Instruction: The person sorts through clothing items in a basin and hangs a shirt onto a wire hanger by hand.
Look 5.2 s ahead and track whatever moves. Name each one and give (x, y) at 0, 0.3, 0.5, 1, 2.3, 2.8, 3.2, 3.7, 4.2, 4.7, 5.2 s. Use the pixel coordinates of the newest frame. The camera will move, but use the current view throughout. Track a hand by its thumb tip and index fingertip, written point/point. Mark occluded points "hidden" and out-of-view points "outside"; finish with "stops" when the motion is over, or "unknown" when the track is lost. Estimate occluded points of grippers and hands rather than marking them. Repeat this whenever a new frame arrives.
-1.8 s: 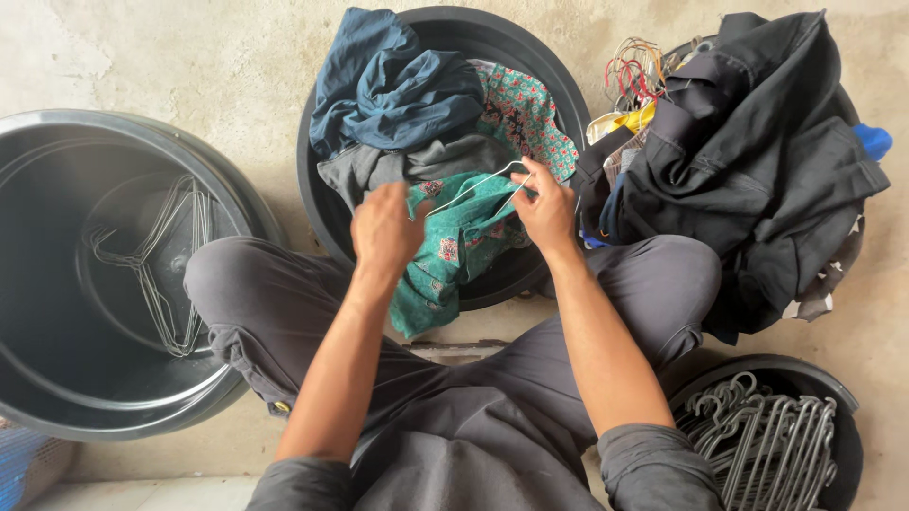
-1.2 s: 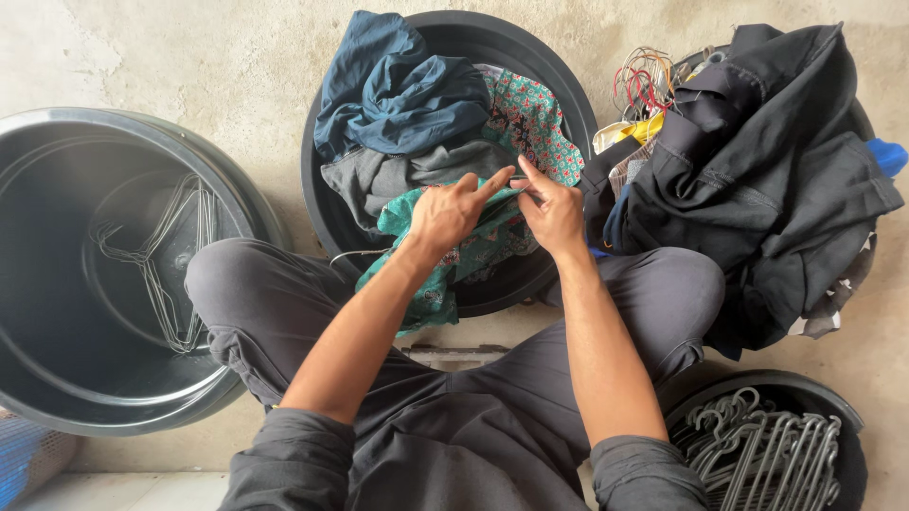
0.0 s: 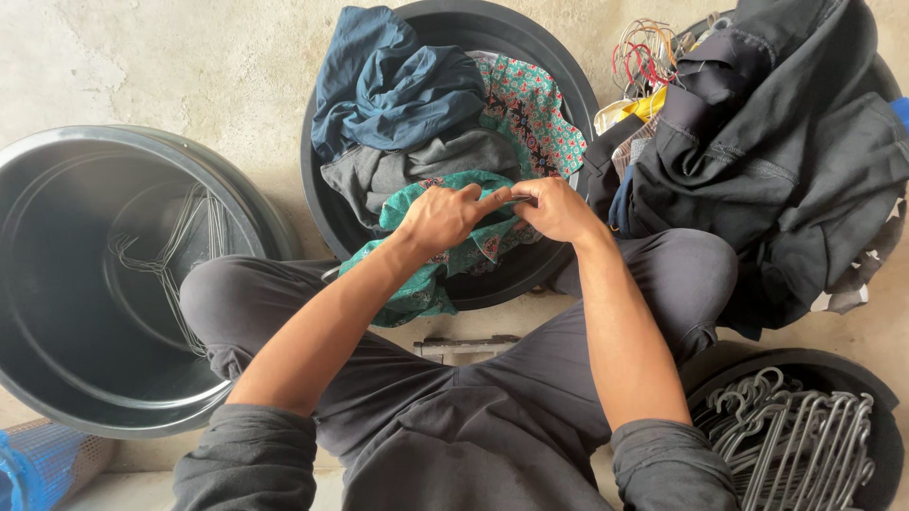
teal patterned shirt: (454, 241) (457, 233) (457, 227) (456, 230) (450, 255) (429, 215) (435, 215) (438, 213) (443, 214) (440, 215) (442, 222)
white wire hanger: (433, 234) (451, 195) (446, 168) (445, 178) hidden (443, 171) (440, 172) (442, 171) (444, 170) (441, 175) (444, 186)
left hand: (473, 207)/(507, 185) (468, 172)/(480, 147) (470, 199)/(471, 176) (451, 216)/(451, 207) (459, 214)/(455, 216) (458, 218)/(453, 220) (454, 205)/(450, 209) (449, 199)/(446, 200) (444, 205)/(442, 203) (448, 213)/(448, 210) (451, 229)/(452, 231)
right hand: (516, 208)/(505, 199) (531, 172)/(523, 161) (525, 159)/(518, 154) (507, 175)/(520, 162) (468, 210)/(474, 219) (464, 210)/(477, 224) (469, 204)/(470, 215) (462, 205)/(463, 213) (457, 211)/(460, 218) (457, 211)/(458, 219) (459, 221)/(457, 228)

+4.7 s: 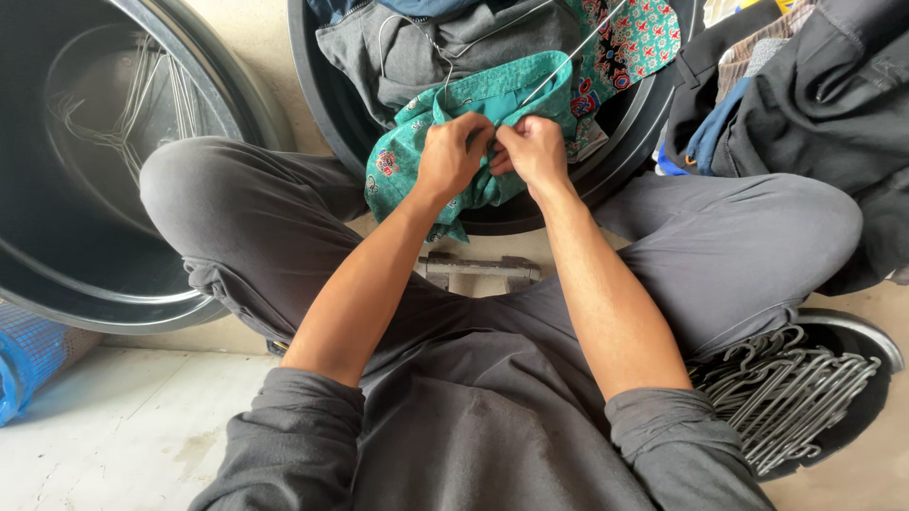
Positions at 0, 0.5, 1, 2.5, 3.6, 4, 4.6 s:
teal patterned shirt: (476, 131) (476, 139) (473, 139) (472, 134) (471, 139) (473, 142) (490, 148)
white wire hanger: (486, 74) (486, 90) (486, 89) (480, 74) (485, 78) (498, 76) (510, 94)
left hand: (487, 132)/(488, 128) (485, 151)/(486, 154) (486, 150)/(482, 157) (470, 118)/(477, 116) (481, 139)/(480, 130) (468, 127)/(460, 116) (520, 134)/(523, 101)
right hand: (498, 127)/(496, 137) (498, 141)/(494, 150) (502, 144)/(496, 156) (481, 131)/(480, 128) (495, 135)/(490, 143) (538, 129)/(526, 138) (572, 115)/(598, 102)

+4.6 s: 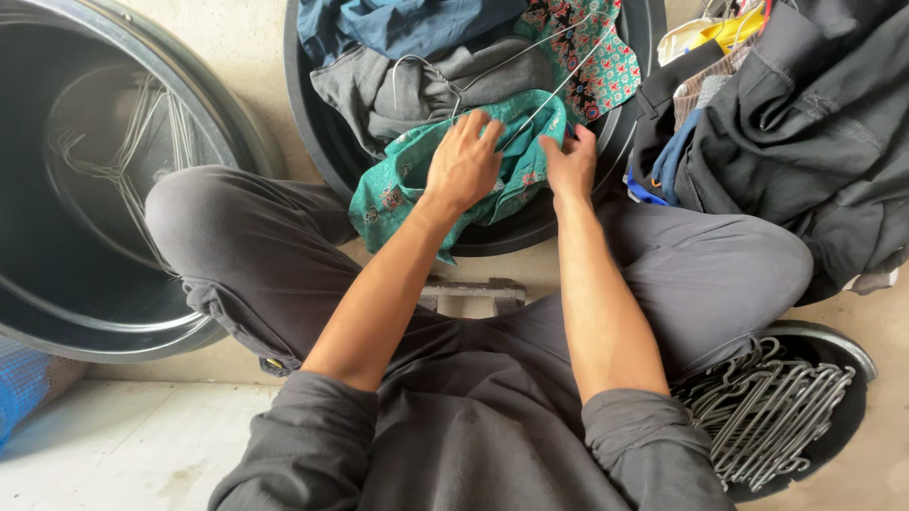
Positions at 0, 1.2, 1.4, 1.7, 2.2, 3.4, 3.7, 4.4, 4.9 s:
teal patterned shirt: (469, 170) (513, 137) (501, 133) (468, 141) (433, 163) (433, 148) (455, 152) (464, 170) (459, 167)
white wire hanger: (486, 121) (494, 117) (488, 118) (455, 127) (417, 139) (426, 105) (482, 102) (484, 127) (485, 121)
left hand: (497, 157)/(498, 126) (521, 118)/(571, 88) (520, 125)/(566, 100) (501, 121)/(535, 88) (390, 140)/(387, 118) (421, 130)/(409, 58) (394, 88)/(402, 52) (377, 88)/(402, 78) (432, 90)/(421, 81)
right hand: (544, 140)/(567, 128) (648, 92)/(649, 82) (646, 91)/(644, 83) (569, 113)/(560, 114) (505, 131)/(533, 81) (497, 122)/(499, 99) (579, 114)/(579, 92) (577, 123)/(576, 104) (569, 127)/(568, 108)

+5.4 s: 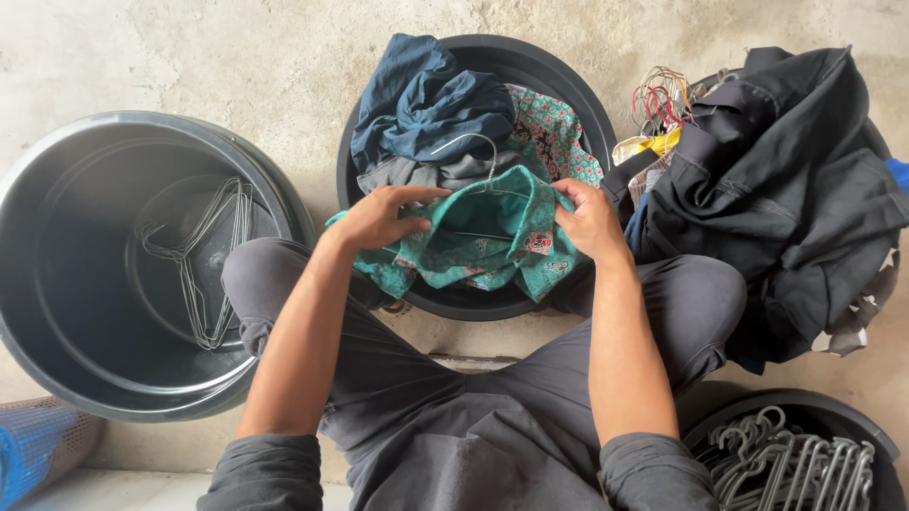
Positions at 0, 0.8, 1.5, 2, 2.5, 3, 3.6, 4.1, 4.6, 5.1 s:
teal patterned shirt: (466, 238) (462, 233) (445, 184) (462, 162) (487, 158) (436, 185) (597, 128) (897, 195) outside (801, 196)
white wire hanger: (480, 210) (462, 199) (393, 131) (383, 132) (380, 130) (356, 161) (470, 50) (815, 18) (898, 80) (711, 115)
left hand: (430, 226)/(446, 193) (485, 214)/(472, 197) (415, 119)/(415, 122) (393, 103)/(397, 104) (387, 95)/(392, 93) (353, 138)/(352, 139) (497, 27)/(500, 18) (881, 11)/(870, 13) outside (757, 94)/(737, 89)
right hand: (543, 201)/(542, 191) (489, 201)/(504, 170) (448, 259)/(497, 216) (550, 201)/(561, 181) (590, 155)/(597, 141) (502, 223)/(524, 200) (720, 188)/(743, 169) outside outside (852, 279)/(883, 261)

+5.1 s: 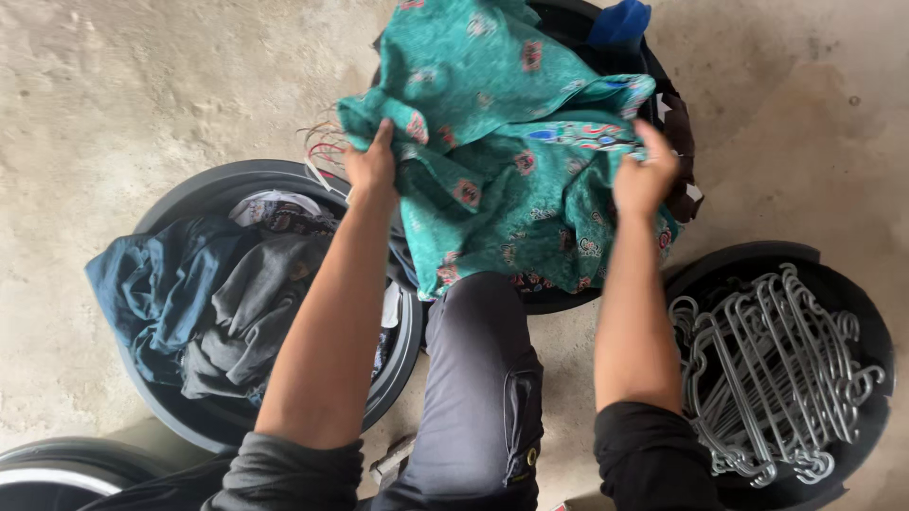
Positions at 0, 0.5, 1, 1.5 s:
teal patterned shirt: (504, 156) (512, 155) (509, 166) (504, 186)
left hand: (387, 118)/(380, 117) (468, 186)/(435, 126) (479, 215)/(467, 146) (449, 295)/(439, 250)
right hand: (630, 160)/(636, 129) (582, 179)/(626, 118) (537, 191)/(575, 145) (513, 253)/(537, 219)

